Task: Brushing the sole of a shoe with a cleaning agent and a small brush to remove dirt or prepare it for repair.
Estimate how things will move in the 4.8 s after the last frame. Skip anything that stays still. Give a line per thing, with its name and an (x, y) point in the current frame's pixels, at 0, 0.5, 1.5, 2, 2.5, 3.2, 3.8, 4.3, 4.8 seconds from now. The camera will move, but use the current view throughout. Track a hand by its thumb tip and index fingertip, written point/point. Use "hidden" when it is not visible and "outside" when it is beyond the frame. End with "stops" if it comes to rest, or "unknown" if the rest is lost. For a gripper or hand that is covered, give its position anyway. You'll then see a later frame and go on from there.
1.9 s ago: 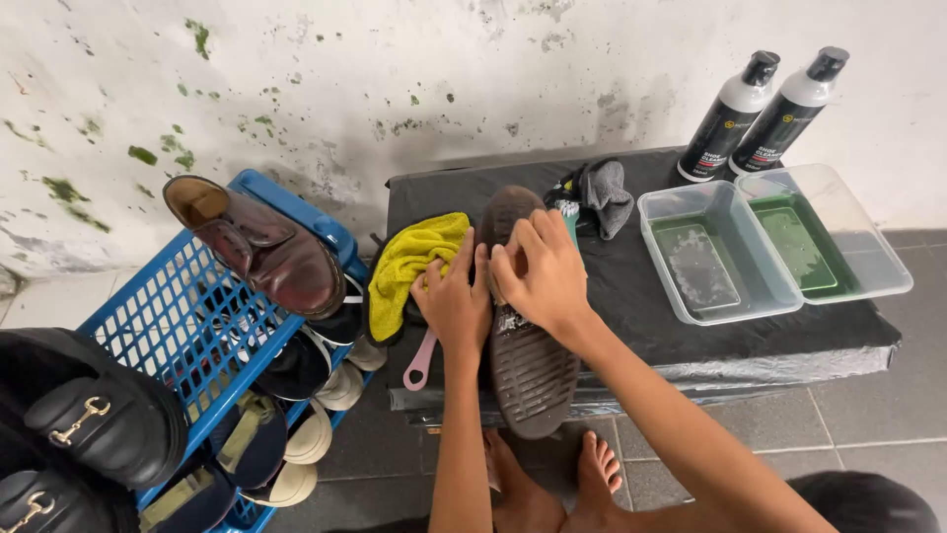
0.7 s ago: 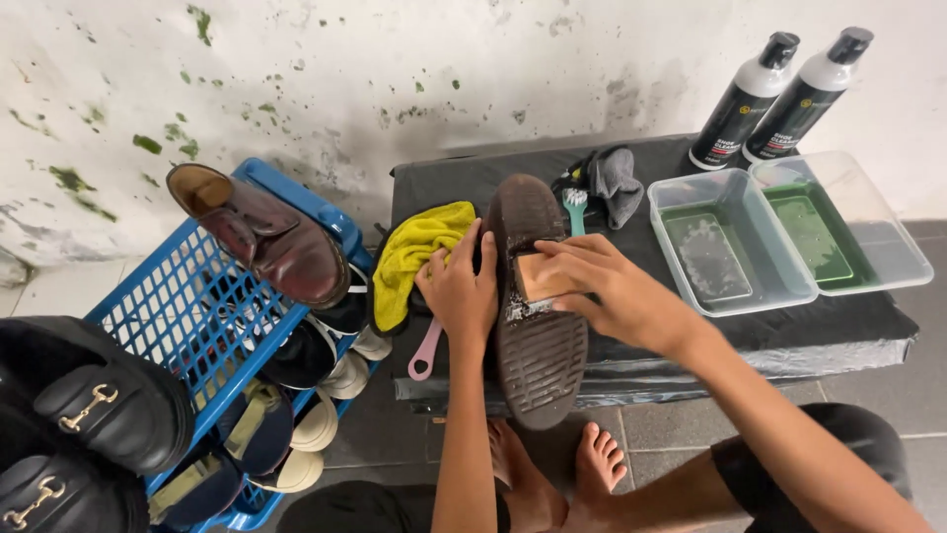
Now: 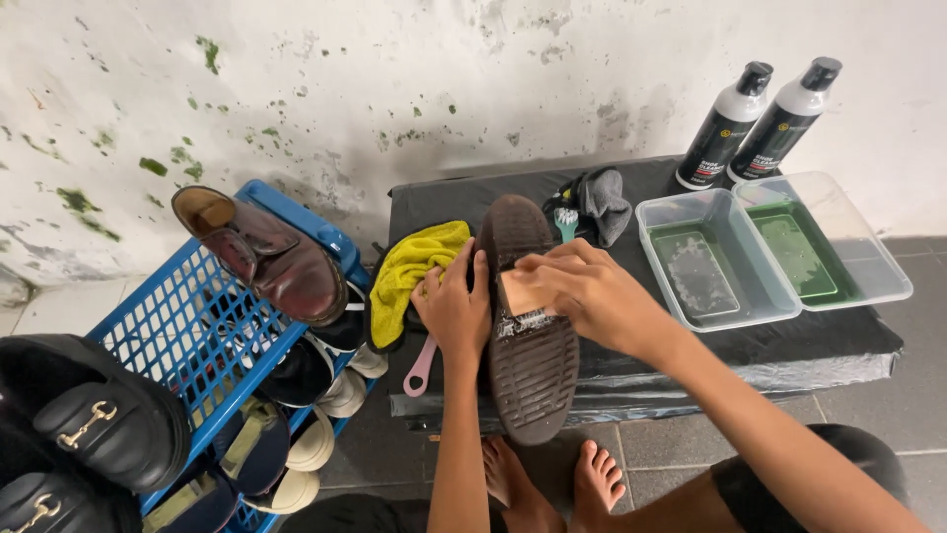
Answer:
small wooden brush: (530, 289) (539, 291) (538, 302) (524, 284) (531, 284) (530, 282) (529, 279) (526, 324) (532, 280)
right hand: (543, 306)/(526, 289) (549, 318)/(537, 295) (557, 321)/(526, 296) (538, 305)/(519, 293) (545, 307)/(528, 293) (537, 308)/(521, 291) (537, 307)/(525, 293) (533, 342)/(518, 330) (543, 305)/(524, 287)

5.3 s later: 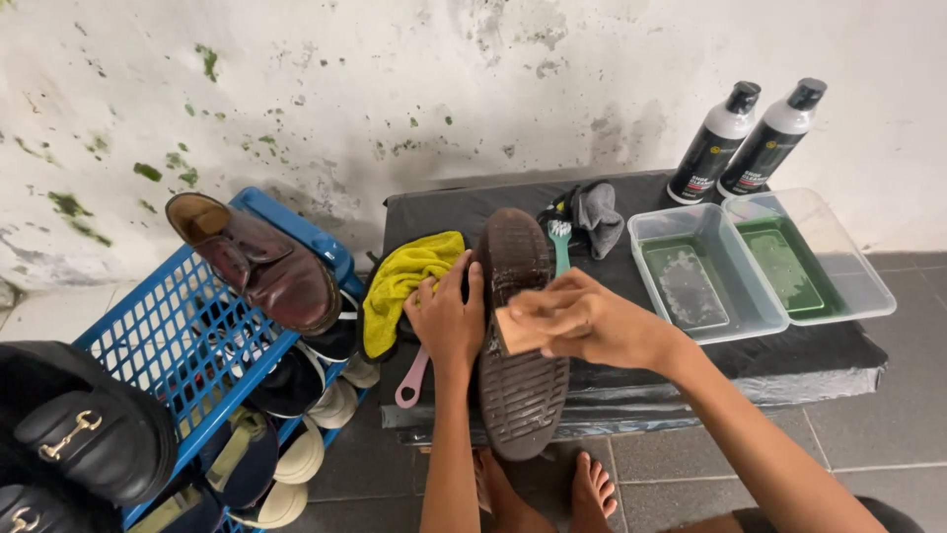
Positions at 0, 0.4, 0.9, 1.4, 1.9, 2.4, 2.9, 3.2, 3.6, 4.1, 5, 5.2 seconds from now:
small wooden brush: (524, 327) (532, 307) (523, 289) (530, 282) (539, 288) (535, 295) (530, 299) (531, 300) (531, 299) (523, 304) (524, 310) (521, 294)
right hand: (530, 348)/(512, 335) (552, 327)/(522, 304) (542, 308)/(515, 291) (541, 303)/(522, 286) (552, 308)/(528, 285) (545, 319)/(531, 298) (542, 325)/(529, 308) (548, 326)/(529, 310) (550, 315)/(521, 303) (547, 322)/(519, 305) (544, 330)/(515, 304) (542, 318)/(515, 296)

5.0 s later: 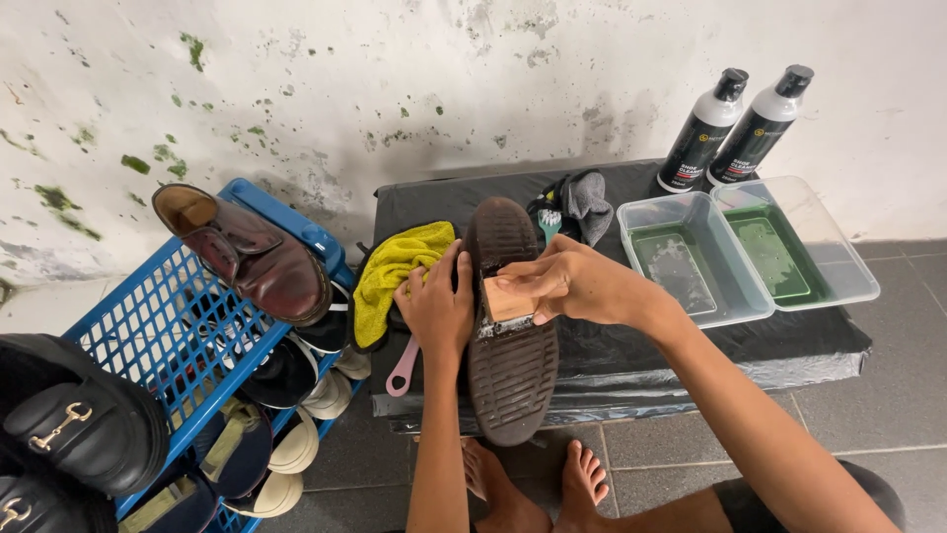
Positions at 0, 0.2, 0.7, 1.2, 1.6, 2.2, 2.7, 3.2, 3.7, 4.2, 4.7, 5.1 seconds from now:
small wooden brush: (512, 298) (510, 282) (509, 283) (515, 302) (525, 294) (525, 285) (527, 289) (529, 288) (534, 285) (529, 281) (529, 281) (534, 275)
left hand: (466, 257)/(459, 242) (467, 258)/(459, 243) (469, 259)/(461, 243) (469, 256)/(462, 242) (468, 257)/(461, 243) (466, 258)/(459, 244) (465, 259)/(459, 245) (464, 257)/(458, 239) (471, 248)/(463, 239) (464, 245)/(458, 247) (466, 244)/(458, 246) (472, 238)/(457, 243)
right hand: (533, 317)/(503, 292) (530, 306)/(504, 284) (531, 304)/(503, 282) (532, 318)/(505, 297) (541, 317)/(518, 291) (544, 312)/(518, 280) (551, 318)/(517, 287) (549, 319)/(517, 288) (554, 319)/(543, 309) (548, 311)/(523, 283) (554, 310)/(528, 282) (558, 297)/(531, 265)

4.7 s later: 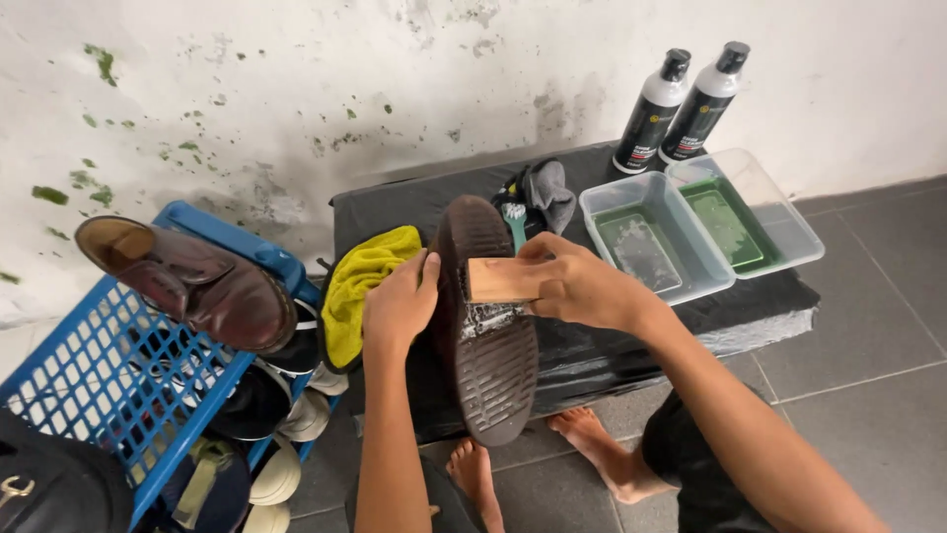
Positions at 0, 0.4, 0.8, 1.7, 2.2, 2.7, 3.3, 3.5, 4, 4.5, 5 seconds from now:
small wooden brush: (503, 280) (507, 274) (500, 273) (505, 302) (495, 293) (495, 278) (491, 292) (486, 305) (496, 287) (490, 296) (479, 280)
left hand: (435, 248)/(425, 250) (439, 242)/(424, 247) (434, 244)/(418, 224) (434, 243)/(429, 229) (434, 245)/(428, 230) (435, 246)/(430, 232) (434, 247)/(428, 232) (433, 248)/(429, 234) (430, 248)/(422, 231) (432, 248)/(428, 239) (430, 259)/(427, 245)
right hand: (531, 305)/(502, 281) (533, 293)/(504, 264) (525, 290)/(492, 268) (528, 315)/(501, 297) (518, 310)/(500, 299) (521, 292)/(492, 273) (519, 309)/(499, 299) (516, 319)/(495, 311) (517, 315)/(511, 306) (518, 320)/(513, 314) (500, 306)/(488, 298)

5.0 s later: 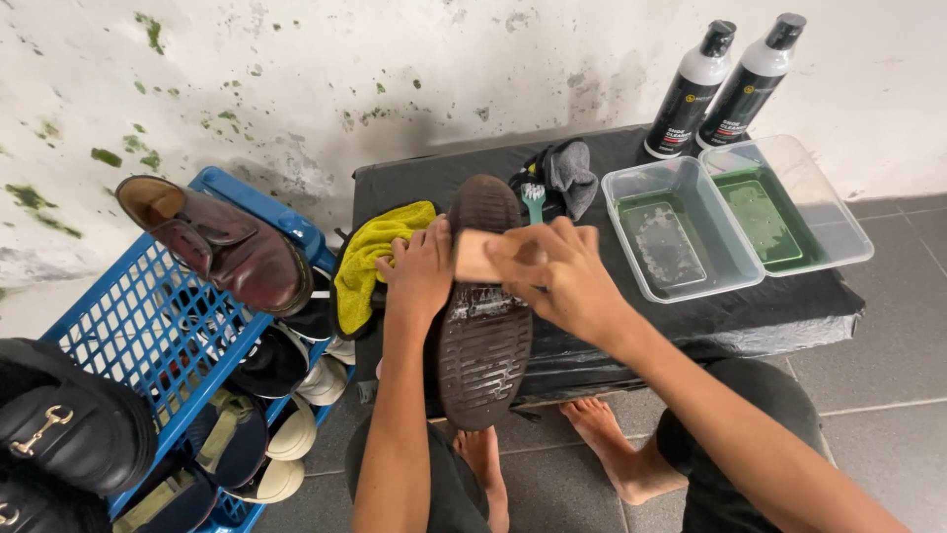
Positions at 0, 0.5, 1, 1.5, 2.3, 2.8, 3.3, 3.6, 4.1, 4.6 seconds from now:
small wooden brush: (487, 258) (498, 255) (501, 281) (497, 275) (506, 260) (501, 254) (492, 268) (493, 271) (483, 276) (490, 269)
right hand: (506, 286)/(495, 276) (514, 307)/(512, 302) (527, 306)/(519, 294) (505, 298)/(490, 288) (504, 289)/(491, 283) (509, 274)/(495, 265) (494, 299)/(489, 287) (498, 294)/(487, 281) (494, 304)/(497, 294) (499, 291)/(485, 283)

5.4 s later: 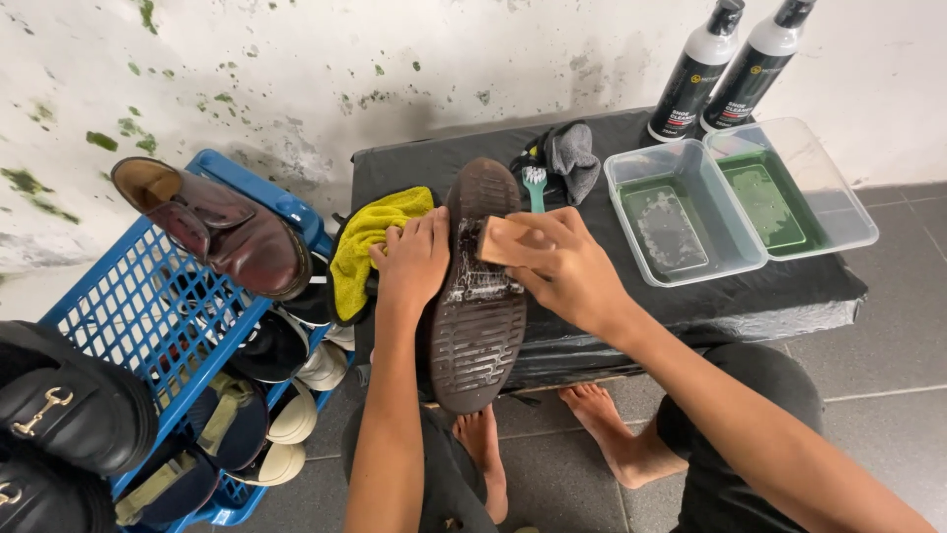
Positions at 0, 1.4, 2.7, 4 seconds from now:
small wooden brush: (511, 244) (482, 260) (489, 259) (477, 236)
right hand: (510, 270)/(501, 256) (494, 285)/(477, 270) (509, 288)/(485, 264) (497, 260)/(475, 243)

